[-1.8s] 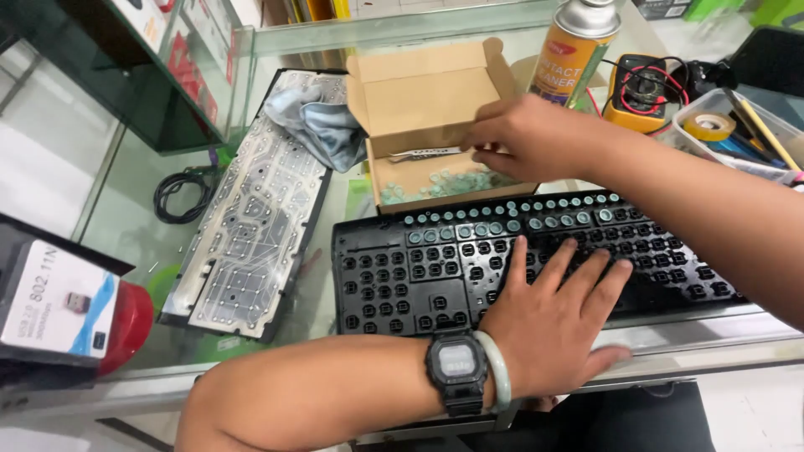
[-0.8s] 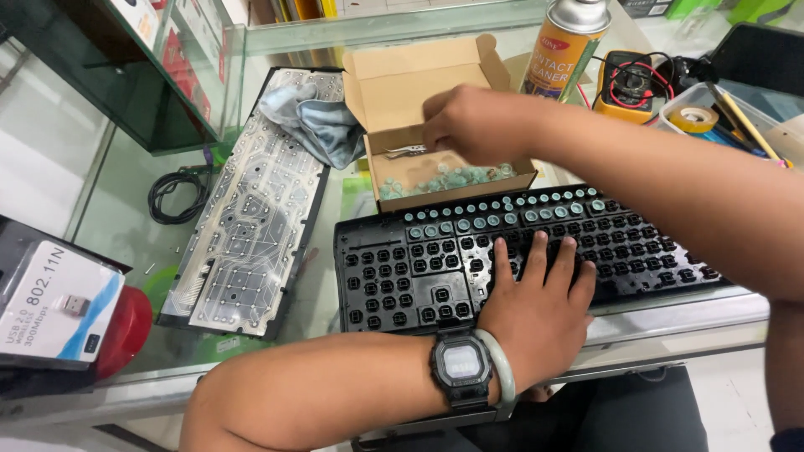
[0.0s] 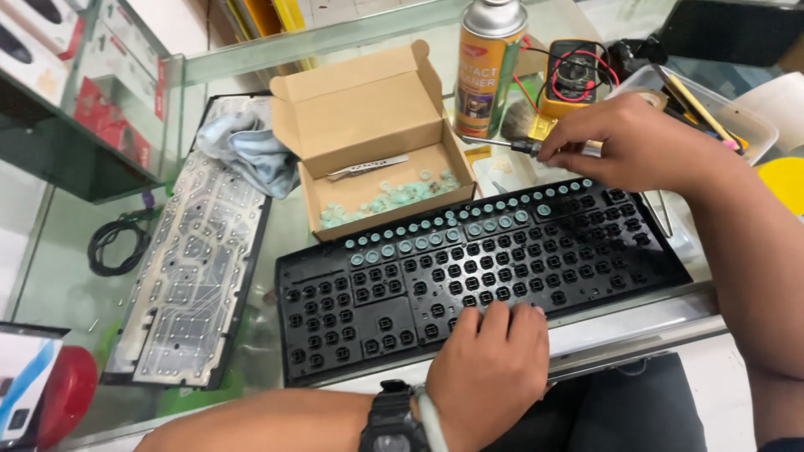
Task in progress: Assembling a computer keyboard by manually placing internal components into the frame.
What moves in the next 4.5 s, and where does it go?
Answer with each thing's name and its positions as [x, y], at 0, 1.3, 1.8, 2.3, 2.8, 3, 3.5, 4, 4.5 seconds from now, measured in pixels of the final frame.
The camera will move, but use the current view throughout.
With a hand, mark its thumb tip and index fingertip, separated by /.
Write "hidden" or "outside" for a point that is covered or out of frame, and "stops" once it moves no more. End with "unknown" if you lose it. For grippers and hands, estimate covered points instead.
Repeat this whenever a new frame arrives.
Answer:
left hand: [542, 320]/[529, 316] [543, 330]/[529, 338] [543, 321]/[532, 315] [547, 311]/[527, 351] [545, 309]/[532, 337] [547, 310]/[532, 333] [546, 309]/[532, 332] [564, 323]/[552, 321] [562, 374]/[604, 344]
right hand: [554, 163]/[546, 162] [527, 169]/[521, 175] [563, 171]/[552, 174] [571, 200]/[557, 203] [567, 200]/[549, 189] [571, 199]/[546, 189] [564, 201]/[544, 182] [551, 184]/[541, 181] [407, 177]/[400, 177]

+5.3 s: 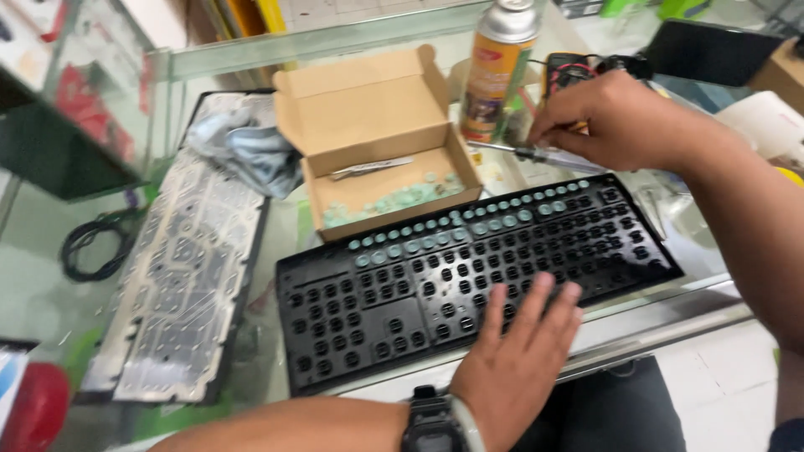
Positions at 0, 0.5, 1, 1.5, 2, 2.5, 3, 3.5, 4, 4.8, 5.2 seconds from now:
left hand: [567, 356]/[582, 309] [546, 390]/[574, 298] [548, 388]/[580, 297] [551, 384]/[582, 297] [549, 387]/[582, 296] [545, 399]/[579, 298] [570, 374]/[581, 298] [573, 345]/[584, 299] [566, 336]/[580, 301] [564, 356]/[581, 307] [545, 397]/[586, 302]
right hand: [546, 138]/[533, 144] [587, 197]/[575, 206] [579, 205]/[559, 193] [579, 202]/[561, 189] [572, 200]/[561, 190] [561, 191]/[552, 181] [553, 202]/[543, 197] [554, 192]/[536, 184] [449, 160]/[429, 168] [512, 154]/[510, 149] [594, 199]/[582, 178]

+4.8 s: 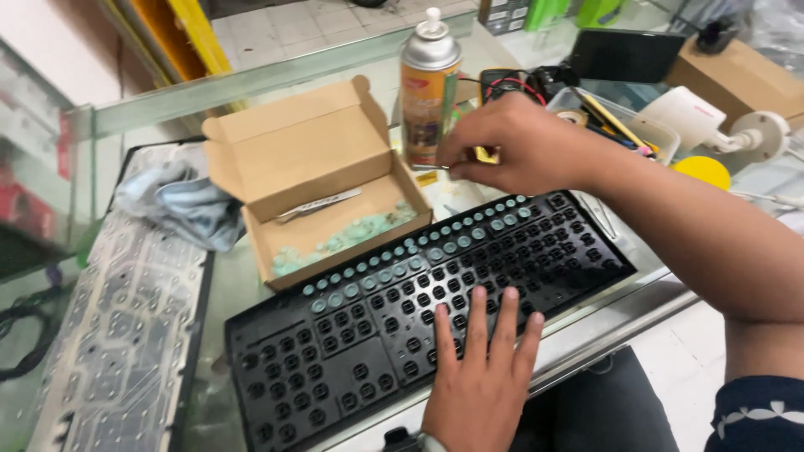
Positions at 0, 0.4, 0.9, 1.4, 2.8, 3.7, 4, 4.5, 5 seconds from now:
left hand: [532, 366]/[540, 314] [524, 409]/[543, 309] [531, 409]/[543, 307] [537, 404]/[544, 305] [531, 371]/[543, 315] [544, 353]/[559, 312] [555, 350]/[561, 312] stops
right hand: [446, 173]/[444, 169] [537, 204]/[522, 185] [535, 203]/[520, 181] [537, 186]/[518, 171] [442, 155]/[438, 163] [564, 188]/[554, 195] [565, 190]/[554, 196] [565, 185]/[552, 189] [571, 196]/[565, 200]

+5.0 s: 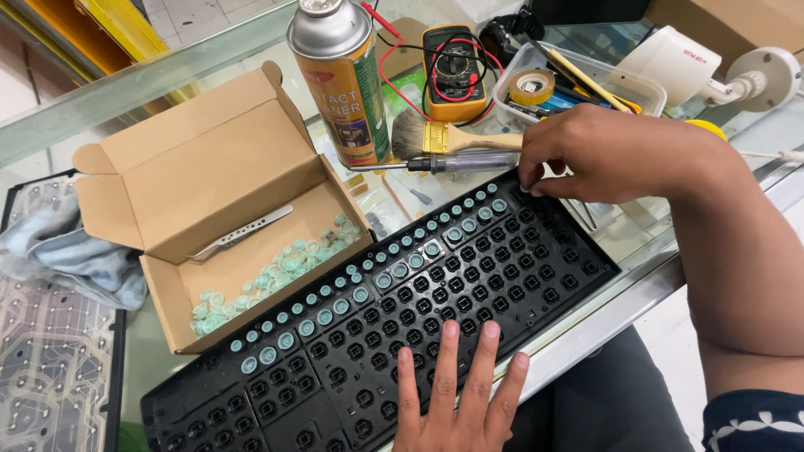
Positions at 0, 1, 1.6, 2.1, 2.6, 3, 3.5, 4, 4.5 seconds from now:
left hand: [524, 385]/[523, 350] [526, 383]/[523, 351] [531, 399]/[530, 348] [511, 395]/[531, 345] [526, 394]/[543, 352] [529, 416]/[543, 366] [526, 413]/[544, 361] [531, 389]/[548, 348] [531, 400]/[548, 352]
right hand: [534, 189]/[529, 194] [532, 179]/[527, 182] [403, 236]/[395, 222] [327, 223]/[331, 235] [343, 216]/[347, 205] [258, 258]/[261, 248] [237, 373]/[233, 363] [148, 445]/[156, 441] [135, 450]/[144, 445]

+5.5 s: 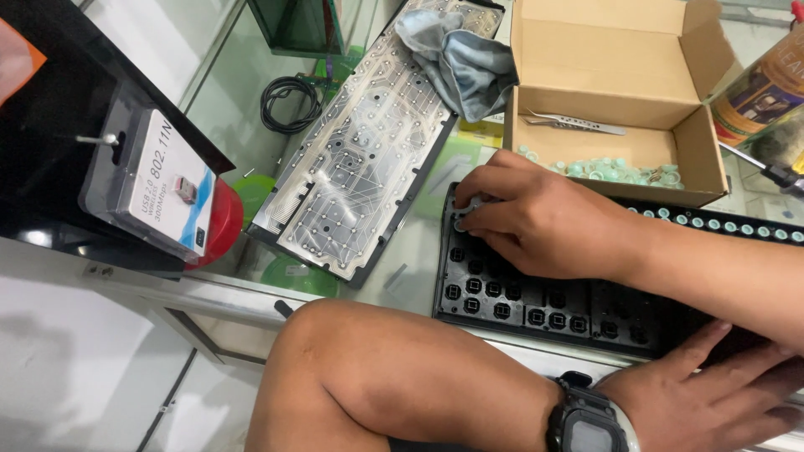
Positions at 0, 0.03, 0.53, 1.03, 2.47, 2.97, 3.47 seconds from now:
left hand: [747, 434]/[798, 412] [749, 434]/[799, 411] [751, 450]/outside outside/[644, 449] unknown
right hand: [469, 227]/[464, 230] [470, 225]/[465, 227] [604, 117]/[596, 112] [523, 142]/[528, 159] [503, 214]/[501, 224] [529, 218]/[521, 229] [588, 130]/[573, 137]

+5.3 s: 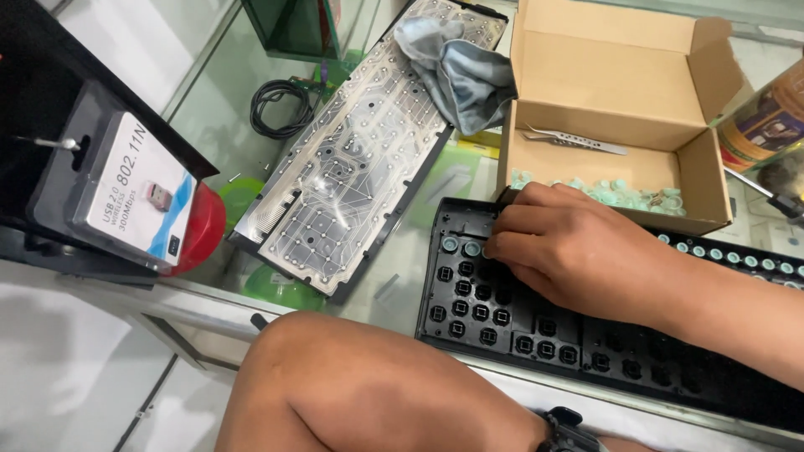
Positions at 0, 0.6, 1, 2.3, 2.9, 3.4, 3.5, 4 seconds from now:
right hand: [498, 254]/[496, 255] [505, 253]/[496, 256] [585, 164]/[573, 163] [656, 189]/[618, 203] [654, 188]/[619, 198] [641, 185]/[624, 203] [634, 184]/[613, 200] [619, 187]/[611, 190]

